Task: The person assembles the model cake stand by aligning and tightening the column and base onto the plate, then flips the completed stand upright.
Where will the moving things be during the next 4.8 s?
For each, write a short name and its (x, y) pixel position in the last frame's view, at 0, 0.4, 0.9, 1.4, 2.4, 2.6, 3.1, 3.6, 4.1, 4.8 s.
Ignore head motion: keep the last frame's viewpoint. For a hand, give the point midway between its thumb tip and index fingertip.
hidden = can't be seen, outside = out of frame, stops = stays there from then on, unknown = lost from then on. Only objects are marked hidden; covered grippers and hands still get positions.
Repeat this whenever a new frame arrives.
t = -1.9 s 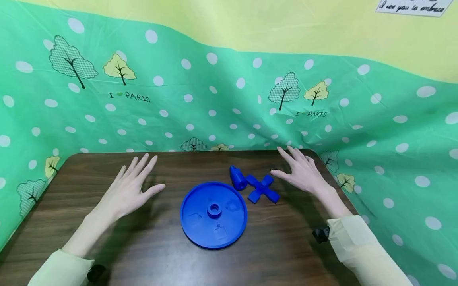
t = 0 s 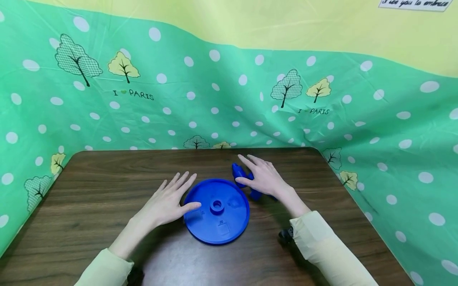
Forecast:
round blue plate: (217, 211) (217, 211) (217, 211) (217, 211) (217, 211) (218, 214) (219, 217) (220, 220) (222, 223) (225, 225)
blue cylindrical column: (239, 174) (239, 174) (239, 174) (238, 173) (238, 168) (239, 168) (244, 168) (249, 168) (250, 174) (238, 185)
right hand: (245, 168) (243, 171) (242, 176) (242, 175) (243, 168) (244, 168) (250, 167) (256, 170) (255, 176) (243, 187)

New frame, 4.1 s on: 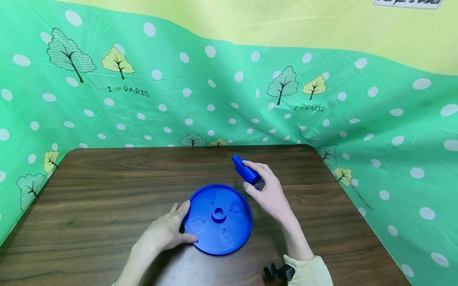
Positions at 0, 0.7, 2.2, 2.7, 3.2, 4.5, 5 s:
blue cylindrical column: (246, 171) (234, 182) (234, 185) (233, 187) (233, 190) (225, 202) (223, 205)
right hand: (251, 173) (240, 184) (242, 182) (240, 183) (238, 185) (228, 194) (225, 199)

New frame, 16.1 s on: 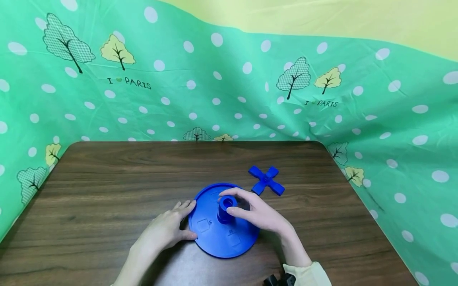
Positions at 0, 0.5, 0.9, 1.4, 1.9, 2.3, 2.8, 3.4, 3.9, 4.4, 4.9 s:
right hand: (230, 203) (230, 201) (230, 204) (229, 202) (230, 203) (232, 199) (253, 183) (281, 177) (282, 185) (284, 186) (284, 172)

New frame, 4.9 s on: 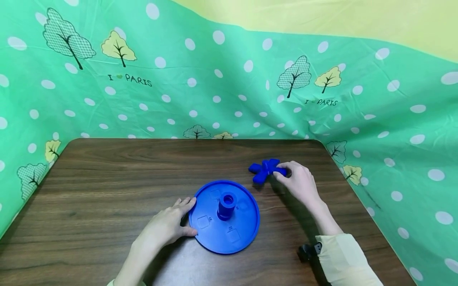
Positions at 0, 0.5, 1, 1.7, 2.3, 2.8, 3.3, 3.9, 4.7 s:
blue cross-shaped base: (267, 170) (270, 162) (272, 165) (255, 175) (239, 183) (230, 194) stops
right hand: (284, 170) (288, 161) (289, 160) (265, 170) (242, 189) (228, 205) (223, 218) (232, 197) (230, 197)

